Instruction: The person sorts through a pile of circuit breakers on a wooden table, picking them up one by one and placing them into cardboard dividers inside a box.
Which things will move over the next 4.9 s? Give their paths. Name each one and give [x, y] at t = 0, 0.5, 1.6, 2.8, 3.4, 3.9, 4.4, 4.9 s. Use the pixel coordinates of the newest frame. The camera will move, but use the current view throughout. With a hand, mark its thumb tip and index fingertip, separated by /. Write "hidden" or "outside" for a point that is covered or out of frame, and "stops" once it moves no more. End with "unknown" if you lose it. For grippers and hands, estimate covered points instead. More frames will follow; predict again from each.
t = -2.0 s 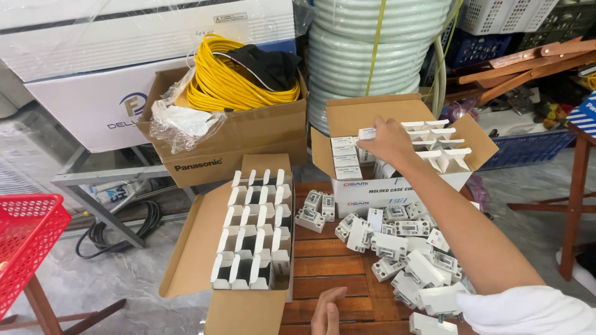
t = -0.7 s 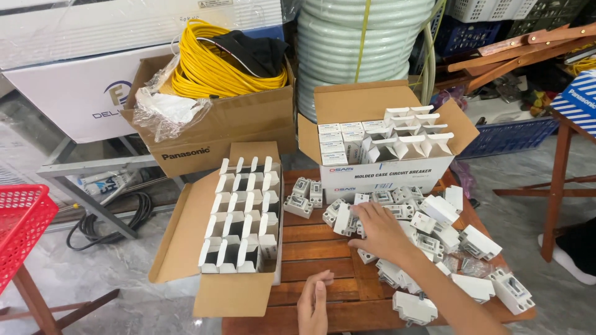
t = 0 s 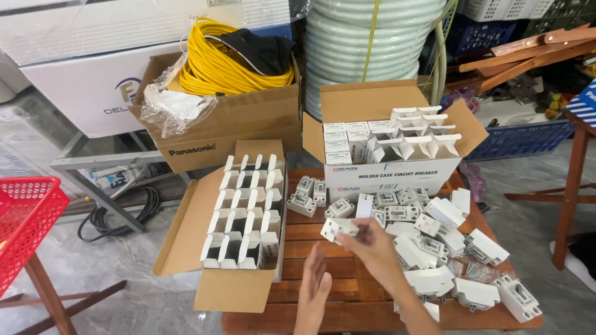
white circuit breaker: [339, 230] [323, 252] [330, 264] [321, 261] stops
left hand: [326, 272]/[316, 245] [308, 246]/[330, 248] [320, 256]/[335, 258] [310, 252]/[329, 252] [311, 251]/[331, 256] [310, 253]/[322, 249] [310, 255]/[313, 260] [314, 258]/[318, 243]
right hand: [336, 239]/[346, 227] [333, 271]/[334, 259] [339, 274]/[341, 260] [326, 278]/[324, 258] [329, 276]/[323, 277] [328, 279]/[332, 258] [332, 278]/[333, 260] [337, 275]/[334, 269]

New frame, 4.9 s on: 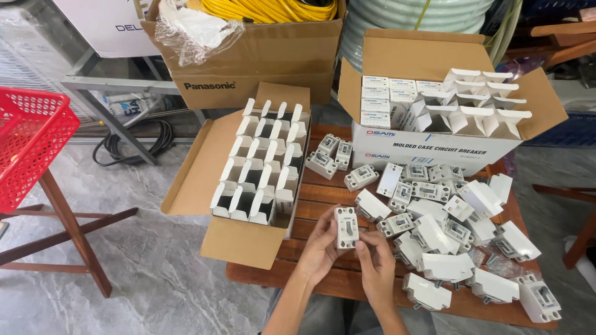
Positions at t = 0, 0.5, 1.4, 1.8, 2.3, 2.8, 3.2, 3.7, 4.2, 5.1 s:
left hand: [335, 222]/[339, 207] [334, 221]/[333, 212] [337, 224]/[339, 214] [338, 225]/[343, 210] [348, 234]/[346, 213] [346, 231]/[344, 212] [343, 228]/[343, 212] [331, 221]/[338, 210] [333, 224]/[340, 216] [340, 229]/[342, 218]
right hand: [358, 244]/[355, 237] [346, 250]/[365, 221] [354, 240]/[364, 220] [356, 240]/[363, 221] [358, 238]/[362, 218] [362, 235]/[357, 228] [354, 240]/[361, 222] [351, 245]/[354, 224] [355, 242]/[354, 230] [358, 241]/[369, 219]

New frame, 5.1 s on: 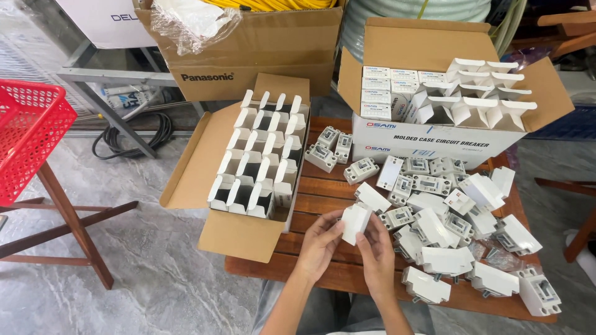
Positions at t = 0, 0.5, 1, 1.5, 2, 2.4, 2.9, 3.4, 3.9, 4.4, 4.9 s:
white circuit breaker: [355, 222] [358, 220] [362, 232] [361, 233] [348, 227] [343, 223] [343, 219] [340, 216] [338, 217] [347, 222] [352, 226]
left hand: [341, 223]/[343, 213] [340, 224]/[342, 211] [361, 250]/[348, 232] [359, 249]/[346, 233] [342, 225]/[340, 203] [328, 216]/[336, 210] [330, 216]/[338, 208] [327, 216]/[334, 204] [326, 216]/[328, 204] [343, 230]/[335, 205] [346, 233]/[345, 214]
right hand: [358, 236]/[369, 214] [372, 231]/[373, 214] [374, 230]/[366, 220] [372, 230]/[368, 225] [364, 233]/[359, 219] [363, 237]/[354, 222] [358, 239]/[356, 219] [353, 242]/[353, 219] [350, 241]/[348, 221] [344, 238]/[351, 221] [345, 239]/[354, 221]

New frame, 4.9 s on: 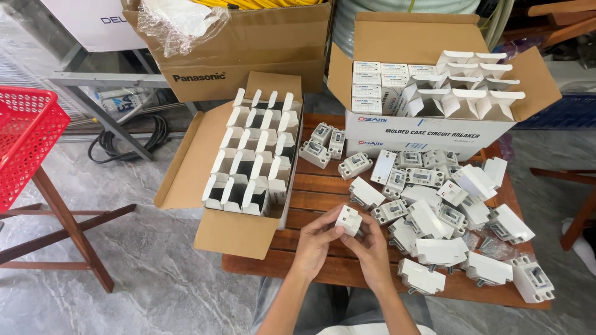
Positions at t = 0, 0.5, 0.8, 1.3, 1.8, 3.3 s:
left hand: [343, 229]/[342, 210] [337, 227]/[341, 212] [326, 216]/[334, 204] [326, 215]/[335, 208] [332, 211]/[337, 201] [447, 82]/[414, 105]

